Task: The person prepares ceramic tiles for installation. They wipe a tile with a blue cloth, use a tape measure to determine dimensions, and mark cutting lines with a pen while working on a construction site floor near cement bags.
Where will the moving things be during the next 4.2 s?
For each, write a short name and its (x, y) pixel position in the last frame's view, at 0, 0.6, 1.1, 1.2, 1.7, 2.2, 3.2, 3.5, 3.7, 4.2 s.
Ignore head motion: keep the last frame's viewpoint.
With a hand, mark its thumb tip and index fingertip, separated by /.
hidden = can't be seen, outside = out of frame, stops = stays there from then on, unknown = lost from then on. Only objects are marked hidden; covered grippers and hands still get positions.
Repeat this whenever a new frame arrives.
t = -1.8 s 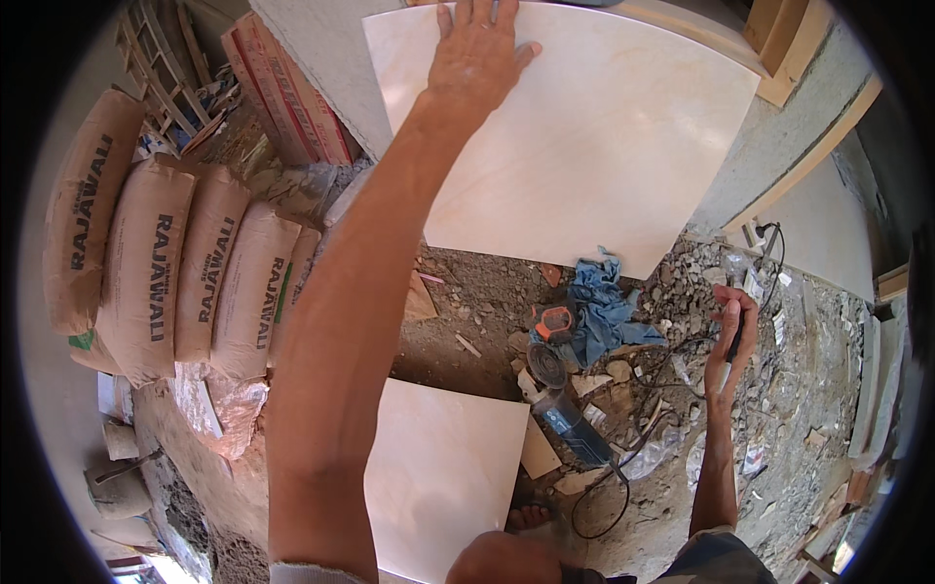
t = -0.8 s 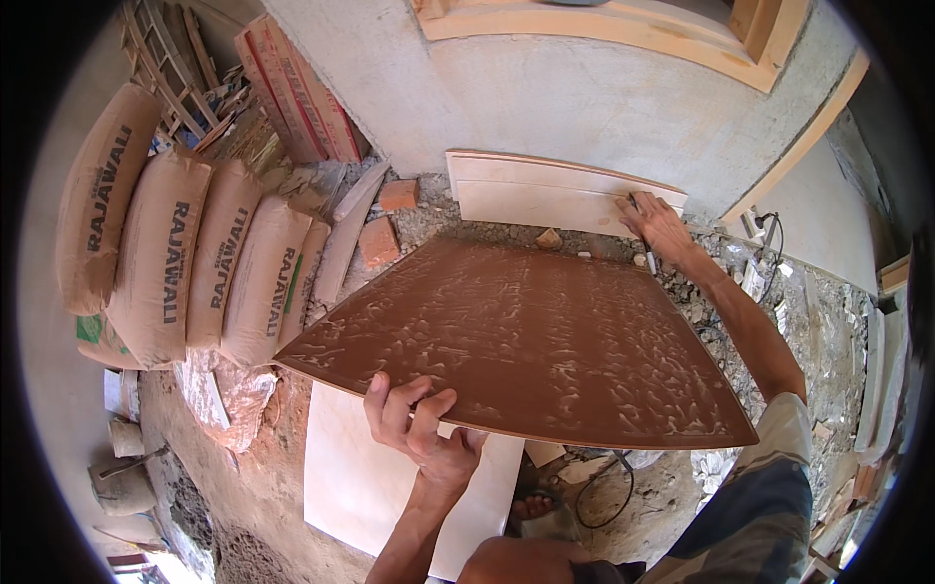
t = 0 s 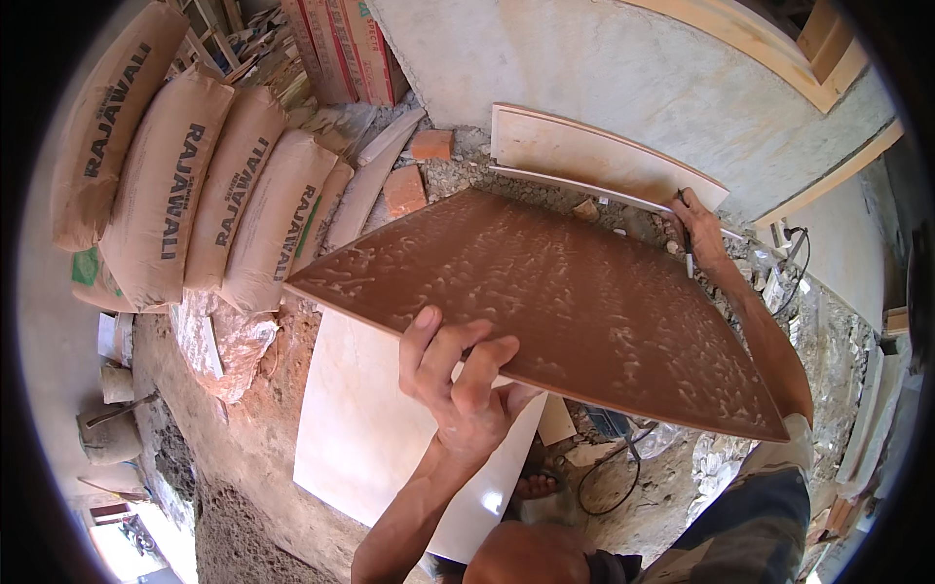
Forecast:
large cream ceramic tile: (541, 299) (631, 155) (602, 110) (612, 114) (637, 82) (630, 123) stops
narrow cream tile strip: (599, 191) hidden hidden (908, 306) (761, 343) (523, 428) (372, 478) (385, 454) (388, 448) (415, 434)
black marker pen: (687, 241) hidden (826, 464) (801, 475) (764, 489) (718, 463) (585, 498) (584, 489) (585, 478) (573, 455)
white pen cap: (690, 266) (890, 412) (798, 511) (779, 515) (750, 527) (726, 499) hidden hidden hidden hidden
left hand: (550, 359)/(496, 346) (647, 100)/(608, 28) (621, 29)/outside (622, 33)/outside (618, 22)/outside (344, 185)/(419, 214) (291, 398)/(309, 404) (299, 381)/(312, 383) (297, 373)/(311, 376) (299, 368)/(307, 363)

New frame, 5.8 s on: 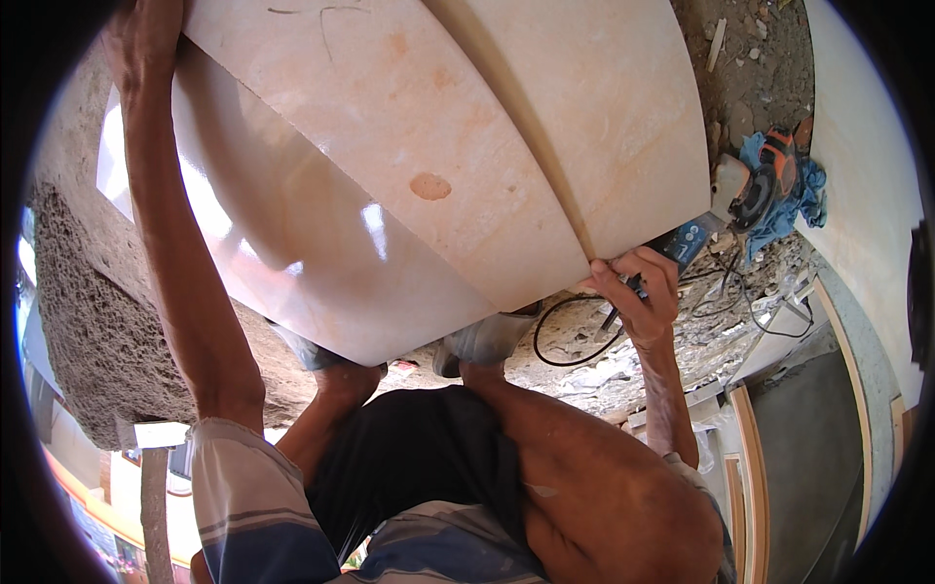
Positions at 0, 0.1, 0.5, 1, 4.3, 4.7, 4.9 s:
narrow cream tile strip: (397, 124) (395, 126) (354, 75) (346, 72) (381, 118) (354, 80) (353, 74)

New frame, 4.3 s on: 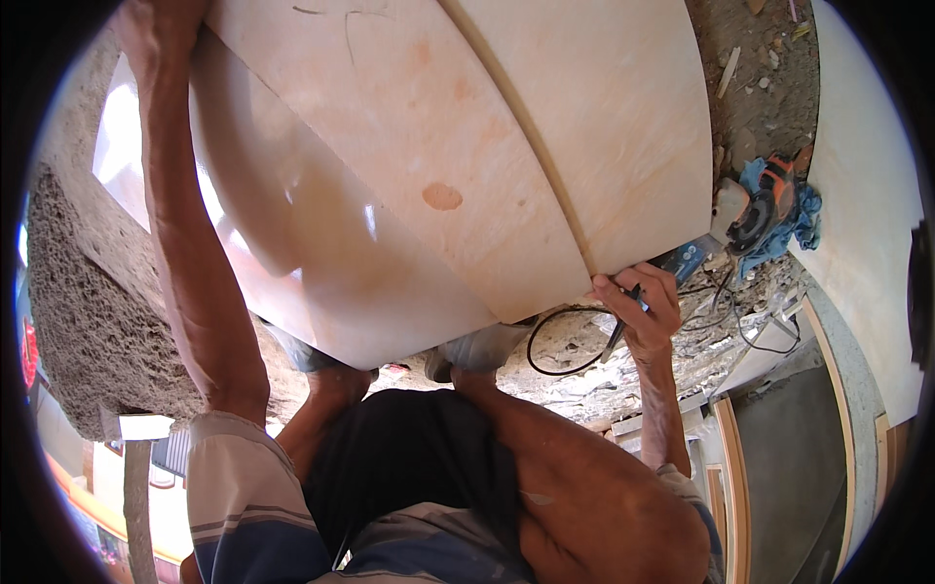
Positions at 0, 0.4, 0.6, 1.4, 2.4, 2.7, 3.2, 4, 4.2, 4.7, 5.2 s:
narrow cream tile strip: (406, 124) (380, 80) (379, 74) (409, 117) (393, 77) (397, 74) (386, 55) (369, 62) (374, 63) (377, 74) (396, 116)
black marker pen: (622, 321) (622, 320) (622, 316) (620, 320) (683, 332) (696, 113) hidden hidden outside outside (623, 166)
white pen cap: hidden hidden hidden hidden (682, 399) (728, 188) hidden hidden outside outside (682, 211)
right hand: (593, 294)/(597, 278) (591, 297)/(598, 282) (591, 297)/(597, 280) (588, 297)/(594, 280) (678, 298)/(689, 265) (618, 19)/outside unknown

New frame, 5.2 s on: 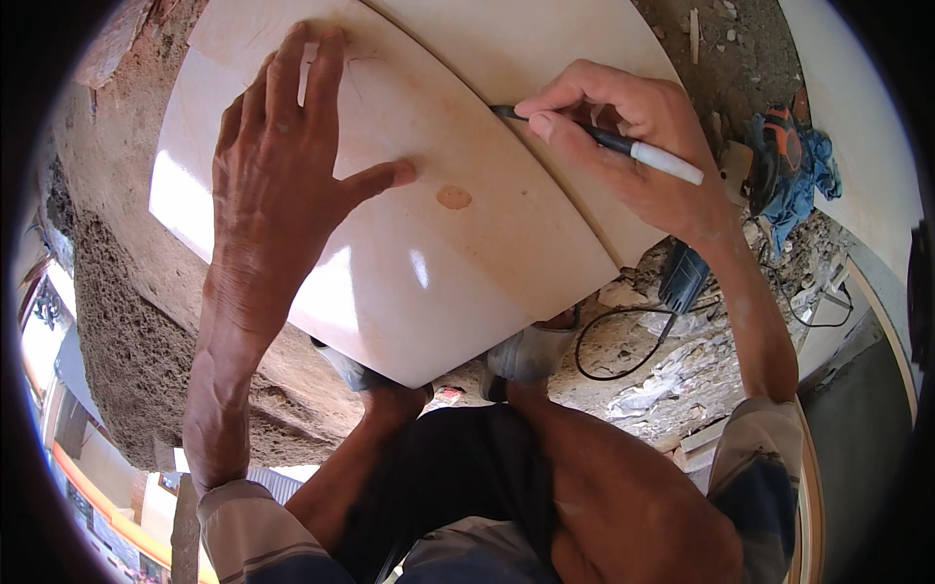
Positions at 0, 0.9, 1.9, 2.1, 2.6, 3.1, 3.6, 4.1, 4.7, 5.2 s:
narrow cream tile strip: (402, 139) (411, 144) (425, 122) (415, 126) (515, 108) (802, 73) (781, 45) (784, 43) (791, 59) (829, 79)
black marker pen: (599, 137) (716, 351) (616, 324) (610, 320) (708, 358) (837, 282) (841, 231) (842, 224) (825, 244) (740, 254)
white pen cap: (666, 164) (720, 372) (621, 349) (614, 344) (695, 387) (825, 287) (824, 233) (823, 224) (812, 242) (777, 222)
left hand: (390, 159)/(343, 28) (381, 129)/(326, 24) (218, 19)/(222, 8) (215, 23)/(219, 12) (148, 7)/outside unknown
right hand: (544, 126)/(535, 116) (703, 306)/(688, 294) (605, 325)/(602, 291) (598, 321)/(593, 290) (697, 330)/(721, 308) (847, 257)/(853, 273) (846, 207)/(852, 224) (848, 202)/(852, 216) (834, 236)/(843, 240) (726, 280)/(699, 298)

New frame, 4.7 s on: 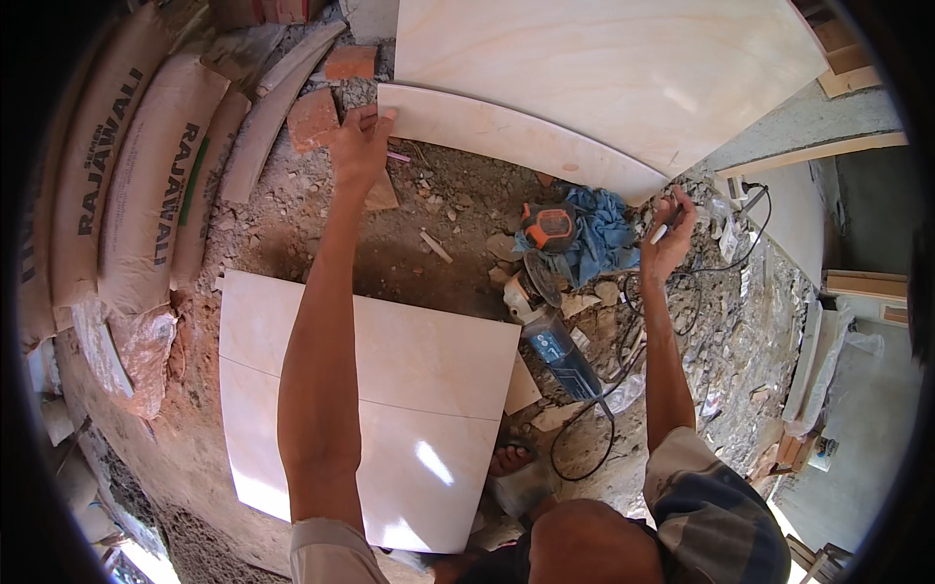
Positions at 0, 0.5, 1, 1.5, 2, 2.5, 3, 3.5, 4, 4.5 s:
black marker pen: (669, 219) (541, 359) (513, 443) (531, 433) (526, 436) (498, 437) (822, 43) outside hidden hidden
white pen cap: (659, 234) (531, 327) (360, 398) (440, 423) (437, 430) (436, 443) outside outside hidden hidden
blue angle grinder: (555, 350) (555, 350) (555, 350) (555, 350) (555, 350) (555, 350) (555, 350) (555, 350) (555, 350) (556, 332)
left hand: (391, 112)/(373, 108) (539, 349)/(551, 328) (375, 404)/(385, 386) (409, 425)/(429, 400) (407, 433)/(426, 410) (439, 451)/(420, 433) (334, 468)/(318, 420) (209, 483)/(205, 449) (236, 497)/(233, 494) (259, 485)/(255, 492)
right hand: (669, 204)/(679, 195) (532, 387)/(544, 402) (508, 451)/(520, 448) (572, 445)/(554, 412) (563, 444)/(547, 423) (529, 426)/(521, 420) (834, 82)/(829, 67) outside (568, 337)/(586, 307) (556, 364)/(581, 337)

